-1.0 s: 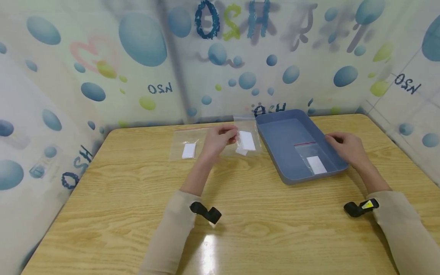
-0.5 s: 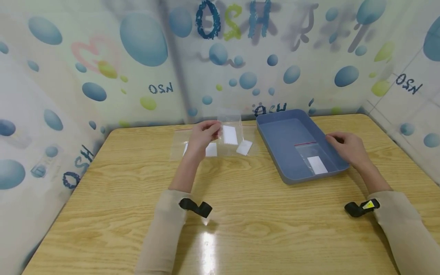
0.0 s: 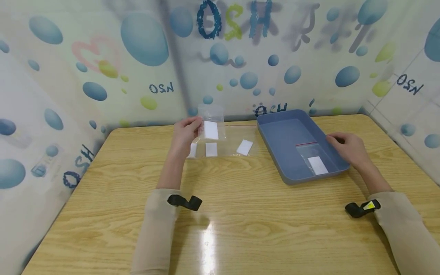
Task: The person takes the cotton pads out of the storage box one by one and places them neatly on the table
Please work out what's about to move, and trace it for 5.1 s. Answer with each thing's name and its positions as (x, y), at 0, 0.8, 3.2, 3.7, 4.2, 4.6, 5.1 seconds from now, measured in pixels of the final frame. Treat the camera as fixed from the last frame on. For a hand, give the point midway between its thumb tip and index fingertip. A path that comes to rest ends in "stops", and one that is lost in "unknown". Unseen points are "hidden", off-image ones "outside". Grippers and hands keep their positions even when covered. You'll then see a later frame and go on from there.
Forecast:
cotton pad in clear zip bag: (211, 126) (186, 128) (164, 147) stops
left hand: (198, 119) (173, 119) (146, 139) (146, 141) (147, 133) (156, 128) (171, 122)

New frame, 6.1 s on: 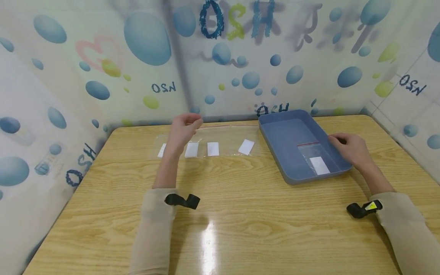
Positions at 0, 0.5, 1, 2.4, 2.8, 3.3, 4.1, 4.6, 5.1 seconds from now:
left hand: (197, 119) (211, 122) (227, 127) (272, 136) (281, 138) (288, 142) (296, 148) (300, 152) (302, 152)

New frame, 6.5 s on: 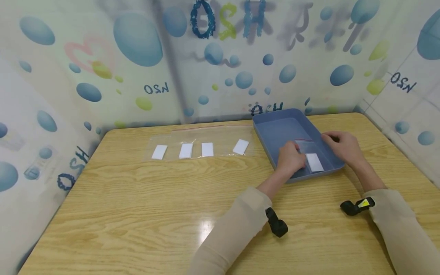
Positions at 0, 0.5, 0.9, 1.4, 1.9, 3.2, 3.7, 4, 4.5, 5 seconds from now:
cotton pad in clear zip bag: (312, 157) (312, 156) (314, 153) (315, 151) (310, 151) (291, 155) (282, 157) (276, 158) (264, 161) (252, 163)
left hand: (298, 153) (301, 150) (303, 147) (304, 144) (298, 145) (278, 150) (268, 151) (262, 152) (250, 154) (239, 157)

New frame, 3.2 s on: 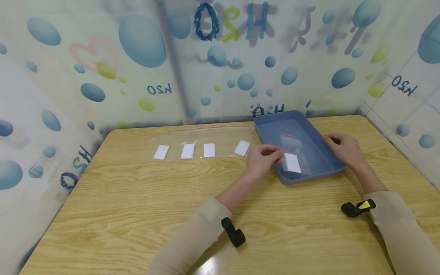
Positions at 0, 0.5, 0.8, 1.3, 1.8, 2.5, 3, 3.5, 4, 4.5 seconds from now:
cotton pad in clear zip bag: (292, 157) (284, 158) (277, 159) (266, 161) (254, 164) (236, 169) (229, 171) (225, 174) stops
left hand: (279, 151) (270, 152) (263, 153) (252, 155) (241, 158) (223, 162) (216, 165) (211, 170) stops

